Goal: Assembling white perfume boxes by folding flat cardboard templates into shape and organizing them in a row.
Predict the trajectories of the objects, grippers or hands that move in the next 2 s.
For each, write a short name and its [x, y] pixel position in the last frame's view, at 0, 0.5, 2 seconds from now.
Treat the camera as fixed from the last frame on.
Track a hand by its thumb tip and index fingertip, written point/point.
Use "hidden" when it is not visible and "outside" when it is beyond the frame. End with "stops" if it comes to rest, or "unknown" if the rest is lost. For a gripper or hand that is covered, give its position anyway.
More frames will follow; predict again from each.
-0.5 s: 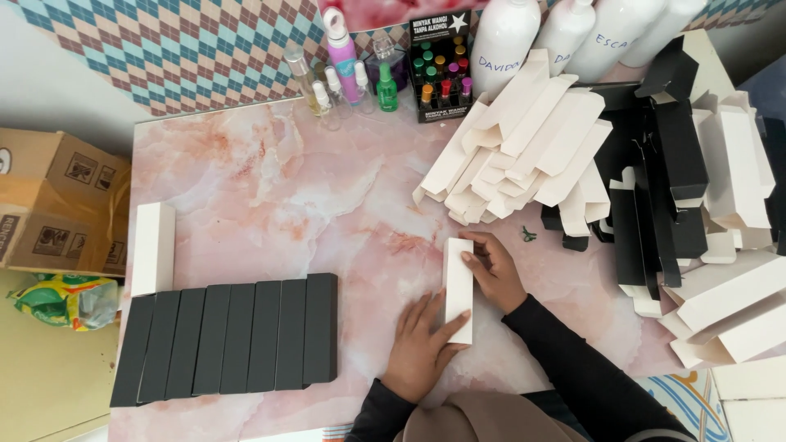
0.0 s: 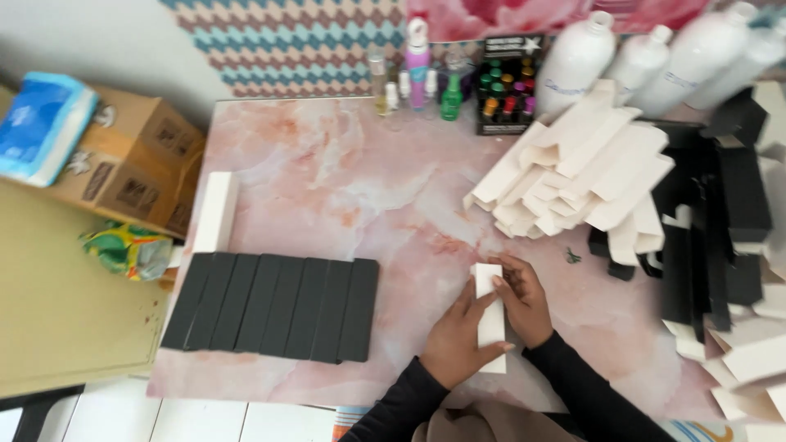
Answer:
white folded perfume box: [490, 317] [398, 240] [230, 204]
left hand: [512, 345]/[494, 291] [399, 284]/[394, 241] [248, 213]/[239, 187]
right hand: [497, 279]/[499, 257] [408, 281]/[422, 223] [230, 208]/[237, 201]

